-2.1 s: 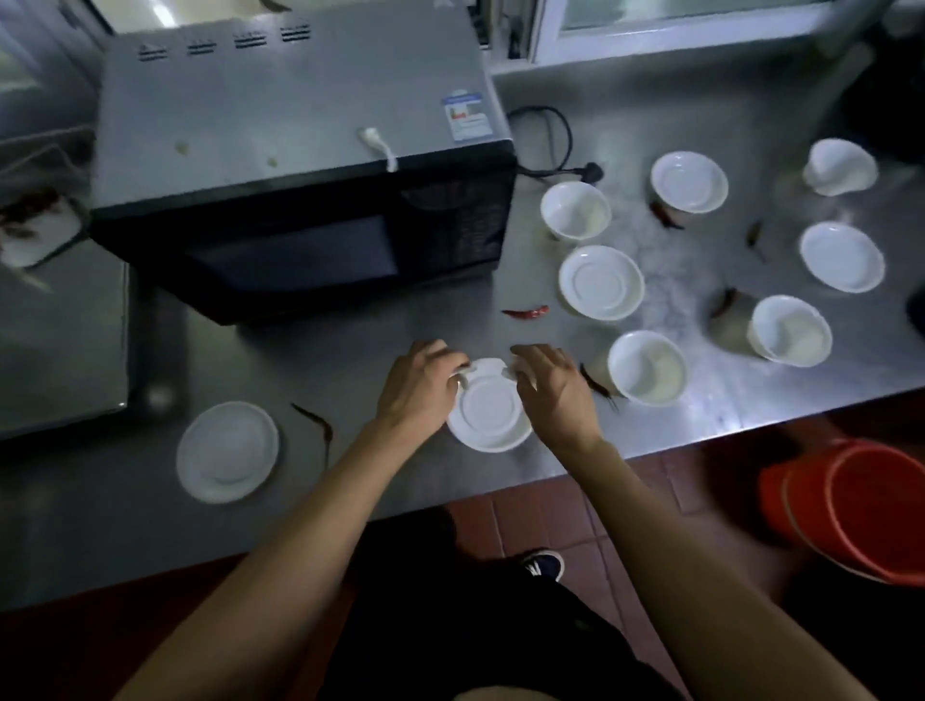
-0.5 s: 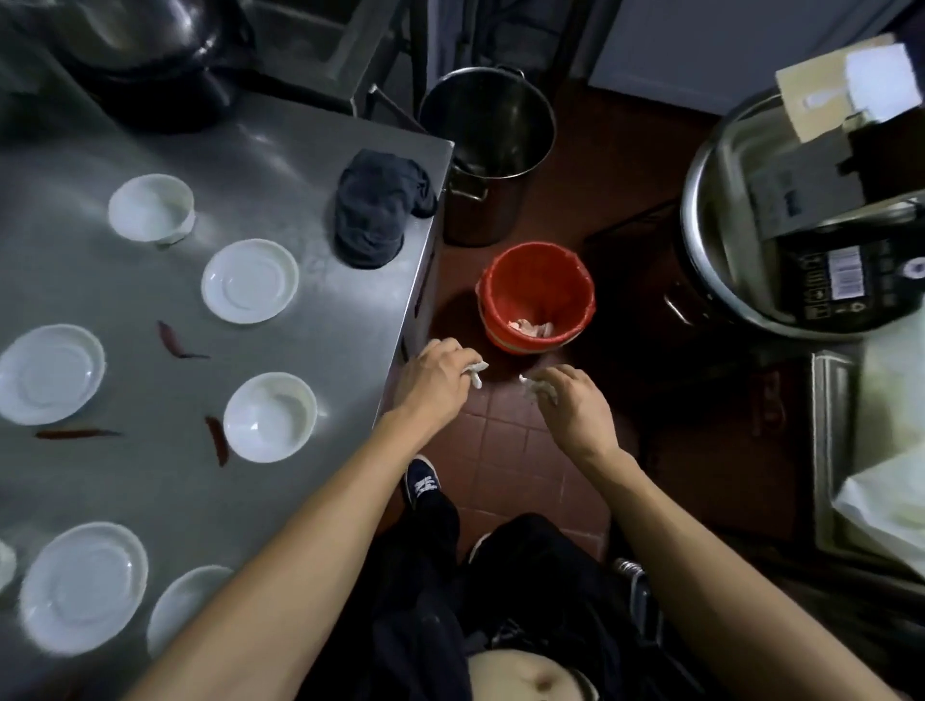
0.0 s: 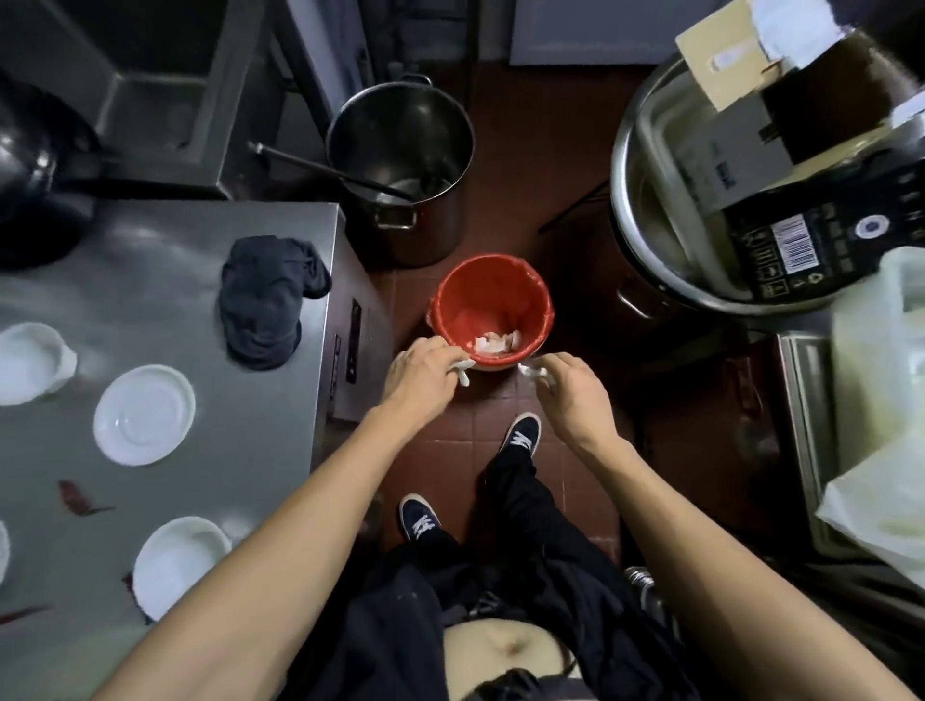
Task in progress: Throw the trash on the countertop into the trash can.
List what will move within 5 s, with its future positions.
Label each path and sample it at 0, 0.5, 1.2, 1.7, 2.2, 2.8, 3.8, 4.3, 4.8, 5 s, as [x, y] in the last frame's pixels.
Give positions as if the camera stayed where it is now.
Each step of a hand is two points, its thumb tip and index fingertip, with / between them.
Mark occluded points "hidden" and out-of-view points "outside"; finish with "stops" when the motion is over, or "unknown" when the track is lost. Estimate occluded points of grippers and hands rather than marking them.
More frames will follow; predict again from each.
crumpled white tissue: [461, 370] [470, 343] [472, 340] [478, 358] [478, 345] [478, 345] [478, 345] hidden hidden hidden
crumpled white tissue: [532, 373] [529, 336] [520, 342] [510, 358] [495, 345] [495, 345] [495, 345] hidden hidden hidden
left hand: [453, 371]/[466, 367] [489, 306]/[500, 303] [476, 286]/[486, 283] [478, 311]/[485, 306] [470, 300]/[471, 293] [457, 237]/[452, 227] [377, 325]/[346, 308] [293, 564]/[247, 546] outside outside
right hand: [540, 383]/[534, 367] [552, 307]/[548, 301] [527, 297]/[524, 294] [514, 317]/[511, 314] [513, 310]/[511, 306] [516, 257]/[512, 250] [428, 258]/[401, 238] [337, 476]/[293, 453] outside outside

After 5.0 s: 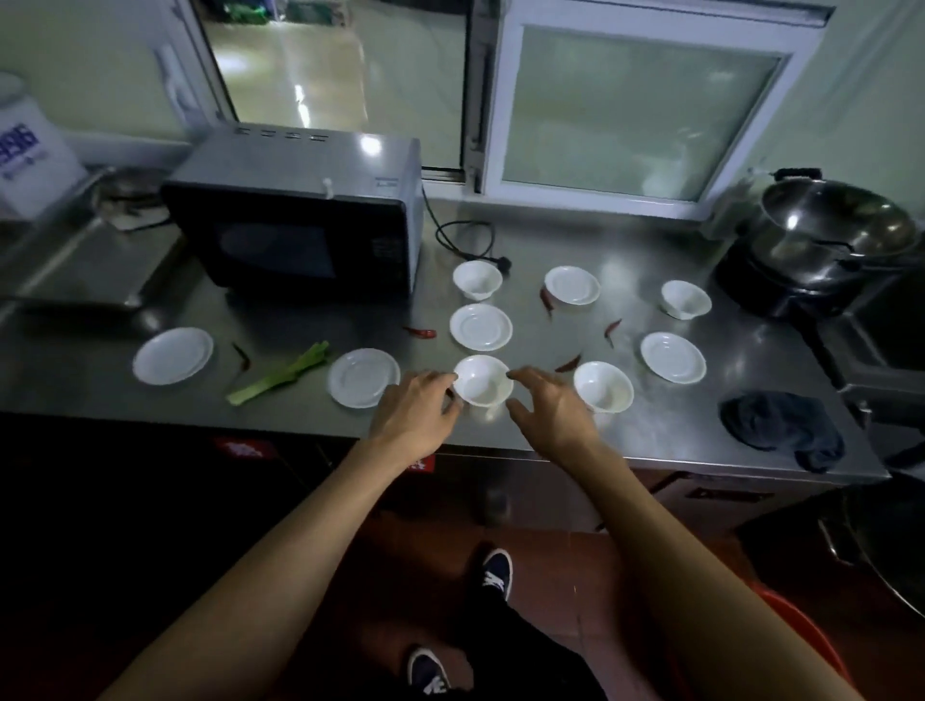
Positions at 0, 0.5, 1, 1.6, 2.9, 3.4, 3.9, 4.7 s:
thin whitish scrap: [328, 186] [328, 186] [328, 186] [328, 186] [399, 228] [482, 337] [615, 504] [757, 615]
left hand: [460, 398]/[455, 378] [345, 327]/[337, 308] [297, 265]/[287, 251] [280, 199]/[278, 189] [343, 234]/[352, 222] [436, 332]/[452, 315] [576, 467]/[595, 451] [723, 555]/[735, 549]
right hand: [511, 405]/[512, 376] [400, 321]/[396, 300] [356, 245]/[350, 225] [330, 190]/[330, 179] [398, 230]/[397, 223] [487, 351]/[485, 341] [625, 514]/[626, 512] [767, 628]/[770, 617]

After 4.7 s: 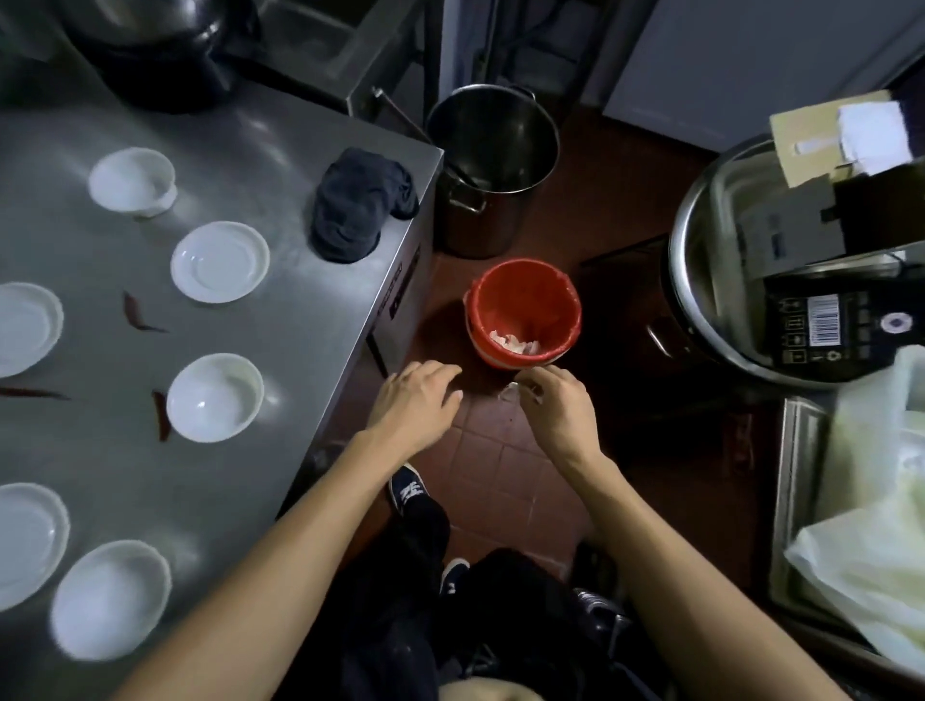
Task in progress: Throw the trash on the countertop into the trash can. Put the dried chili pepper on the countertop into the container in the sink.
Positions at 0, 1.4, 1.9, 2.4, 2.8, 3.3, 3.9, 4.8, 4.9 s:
thin whitish scrap: [510, 389] [563, 287] [538, 322] hidden hidden hidden hidden hidden hidden
left hand: [457, 391]/[456, 366] [537, 277]/[533, 274] [516, 307]/[515, 305] [517, 324]/[516, 323] [519, 306]/[518, 303] [540, 249]/[535, 238] [521, 204]/[506, 185] [231, 468]/[206, 441] [204, 498]/[173, 473]
right hand: [523, 392]/[516, 381] [571, 291]/[563, 285] [546, 323]/[540, 320] [541, 338]/[534, 331] [547, 317]/[542, 312] [583, 260]/[583, 248] [569, 195]/[557, 178] [291, 397]/[265, 366] [268, 426]/[240, 396]

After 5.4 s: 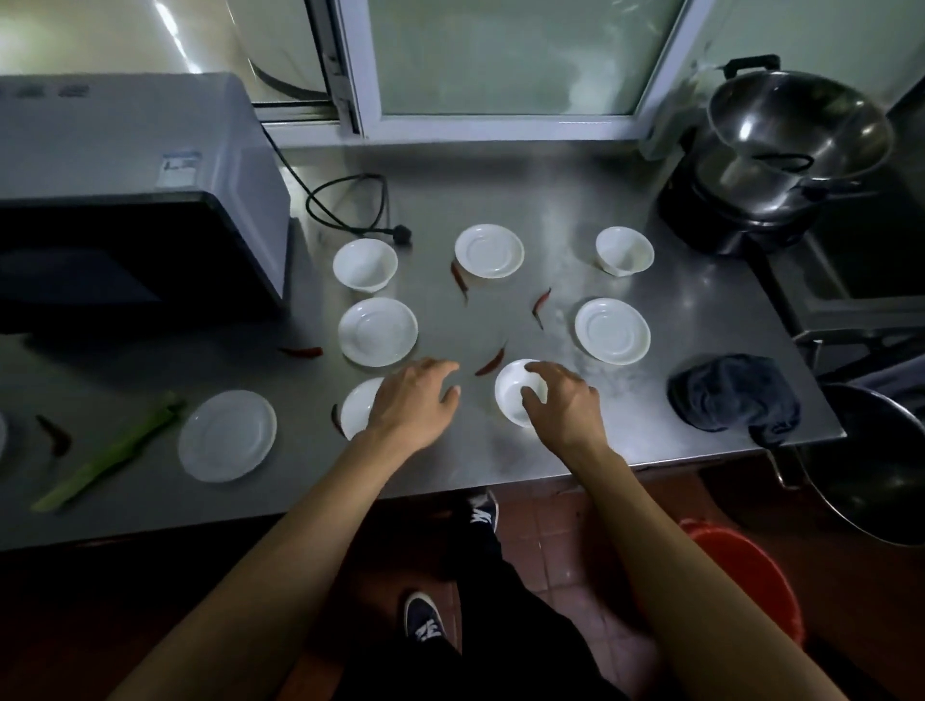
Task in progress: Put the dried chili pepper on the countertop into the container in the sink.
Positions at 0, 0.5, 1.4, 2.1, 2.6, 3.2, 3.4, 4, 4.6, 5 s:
dried red chili with curved stem: [458, 278] [458, 278] [454, 272] [455, 283] [452, 289] [318, 328] [232, 378] outside outside outside
small dried red chili: [541, 304] [541, 304] [510, 292] [506, 299] [493, 296] [361, 312] [274, 346] outside outside outside
left hand: [456, 385]/[454, 362] [469, 302]/[462, 296] [456, 272]/[450, 271] [448, 283]/[444, 287] [445, 295]/[444, 302] [312, 340]/[317, 340] [227, 393]/[228, 389] outside outside outside
right hand: [530, 390]/[530, 369] [537, 330]/[537, 313] [520, 304]/[516, 305] [520, 307]/[520, 314] [508, 304]/[509, 310] [383, 322]/[385, 320] [307, 354]/[310, 356] outside outside outside

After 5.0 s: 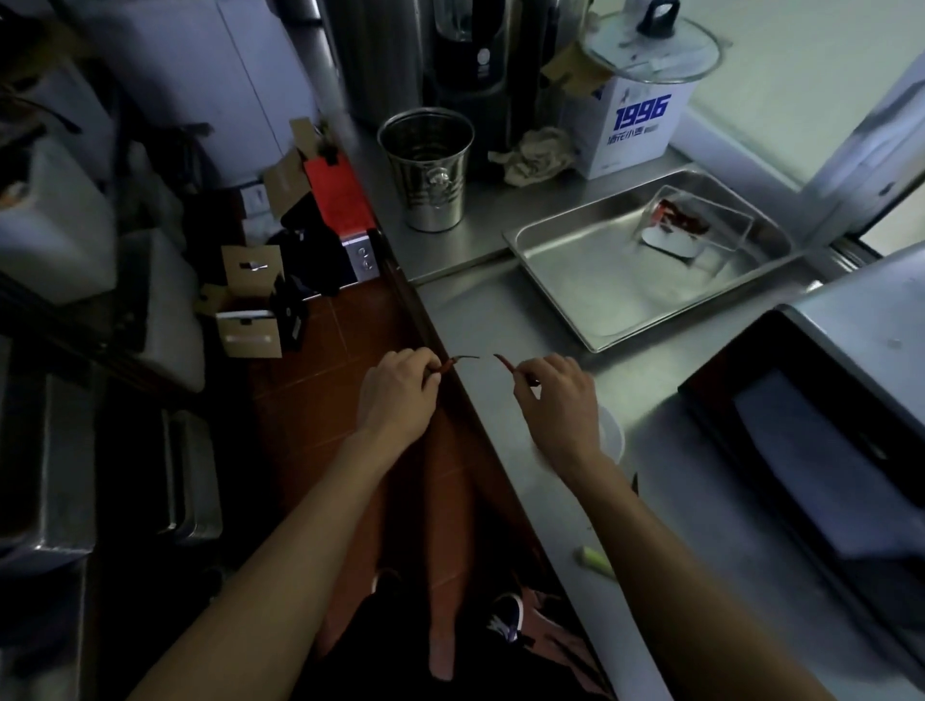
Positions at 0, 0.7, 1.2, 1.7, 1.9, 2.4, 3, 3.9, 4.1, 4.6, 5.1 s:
dried red chili with curved stem: [447, 366] [443, 247] [540, 222] [631, 208] [657, 199] [686, 205] [677, 201] [667, 192] [667, 192] hidden hidden
small dried red chili: [506, 363] [504, 268] [589, 245] [658, 235] [676, 222] [708, 206] [685, 208] [672, 193] [672, 193] hidden hidden
left hand: [436, 371]/[437, 365] [440, 257]/[444, 255] [534, 232]/[536, 233] [621, 216]/[618, 219] [646, 207]/[651, 207] [682, 207]/[681, 211] [666, 206]/[671, 207] [623, 247]/[633, 242] [614, 261]/[626, 255] [582, 331]/[600, 331] [586, 439]/[602, 447]
right hand: [521, 377]/[521, 379] [517, 290]/[515, 289] [595, 268]/[594, 269] [658, 259]/[657, 263] [677, 247]/[674, 251] [708, 227]/[706, 232] [692, 219]/[690, 223] [653, 274]/[661, 271] [639, 294]/[643, 293] [600, 389]/[612, 389] [575, 498]/[588, 499]

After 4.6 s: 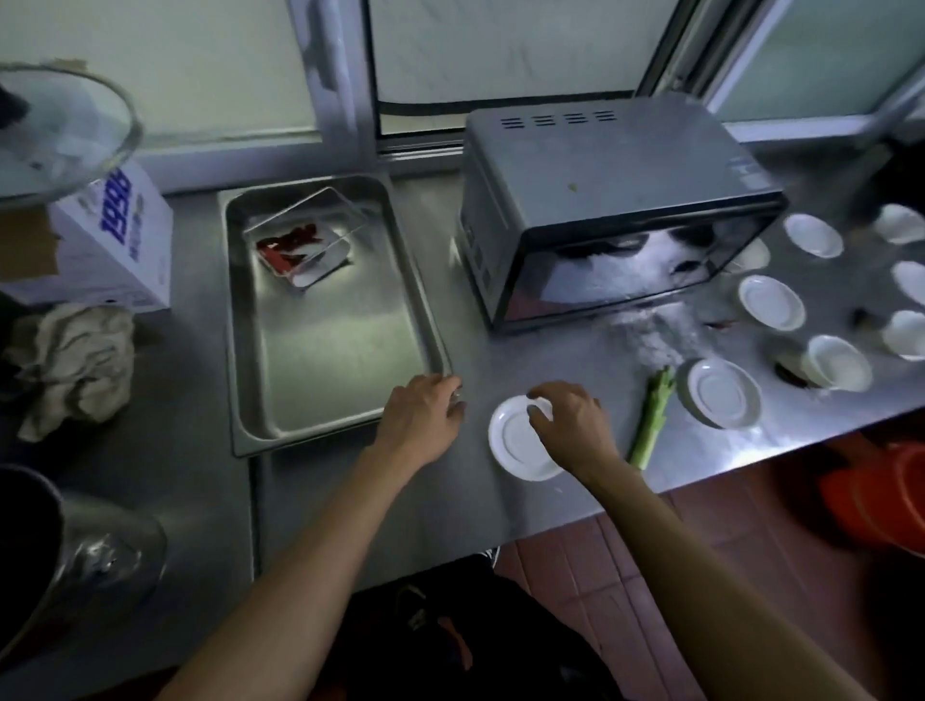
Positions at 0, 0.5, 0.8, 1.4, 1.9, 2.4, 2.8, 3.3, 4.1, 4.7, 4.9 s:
dark dried chili with long stem: [584, 408] [584, 408] [584, 408] [600, 418] [617, 378] [626, 353] [676, 339] [702, 335] [648, 359] [517, 488] [472, 525]
bright red dried chili: [720, 325] [720, 325] [720, 325] [720, 325] [720, 325] [720, 325] [720, 325] [713, 329] [670, 345] [561, 441] [522, 468]
left hand: [462, 403]/[458, 384] [568, 437]/[571, 424] [604, 436]/[600, 426] [586, 424]/[599, 413] [609, 378]/[607, 374] [621, 352]/[618, 351] [673, 338]/[673, 336] [703, 333]/[701, 333] [652, 359]/[647, 359] [522, 502]/[518, 500] [478, 539]/[473, 537]
right hand: [535, 409]/[531, 397] [626, 467]/[618, 454] [667, 469]/[658, 455] [664, 439]/[654, 429] [679, 383]/[671, 374] [691, 355]/[683, 345] [728, 342]/[720, 332] [738, 329]/[728, 323] [695, 342]/[679, 343] [585, 448]/[573, 446] [550, 474]/[537, 477]

